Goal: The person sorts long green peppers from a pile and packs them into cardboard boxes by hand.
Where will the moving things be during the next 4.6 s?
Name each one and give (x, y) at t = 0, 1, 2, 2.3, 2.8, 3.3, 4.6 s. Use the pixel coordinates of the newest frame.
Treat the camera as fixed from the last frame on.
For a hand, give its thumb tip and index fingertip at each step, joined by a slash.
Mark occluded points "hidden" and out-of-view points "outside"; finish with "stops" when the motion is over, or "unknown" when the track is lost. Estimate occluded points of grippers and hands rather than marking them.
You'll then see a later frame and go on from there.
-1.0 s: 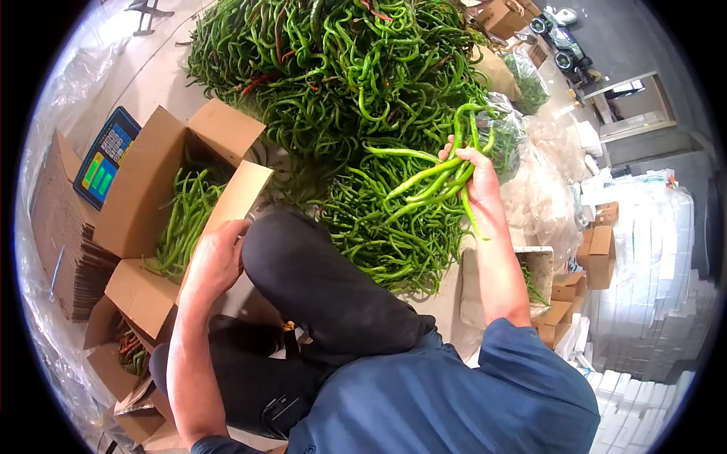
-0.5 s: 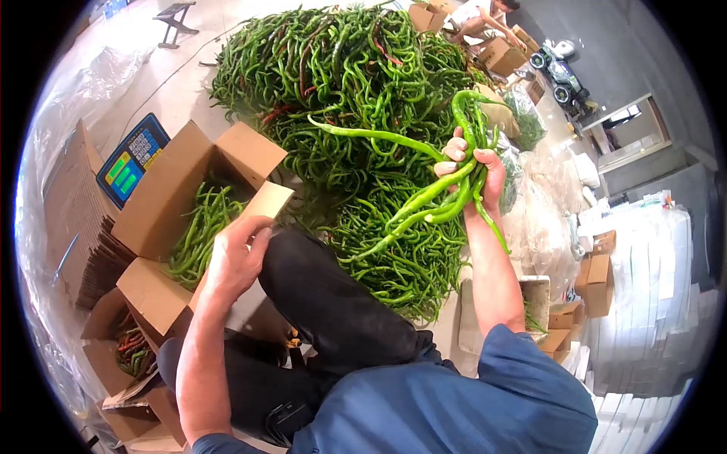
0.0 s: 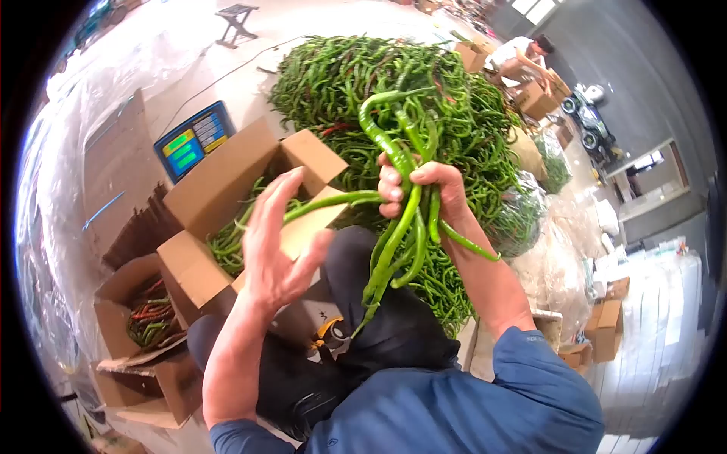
bunch of long green peppers: (410, 199) (326, 232) (317, 236) (327, 228) (311, 245) (306, 239) (267, 218)
left hand: (329, 232)/(296, 172) (302, 221)/(307, 213) (315, 232)/(341, 231) (327, 234)/(339, 223) (331, 239)/(339, 224) (276, 195)/(312, 201) (289, 208)/(282, 198)
right hand: (420, 174)/(381, 160) (314, 216)/(305, 218) (313, 176)/(315, 183) (339, 154)/(333, 167) (409, 130)/(400, 138) (309, 221)/(308, 219) (336, 167)/(341, 172)

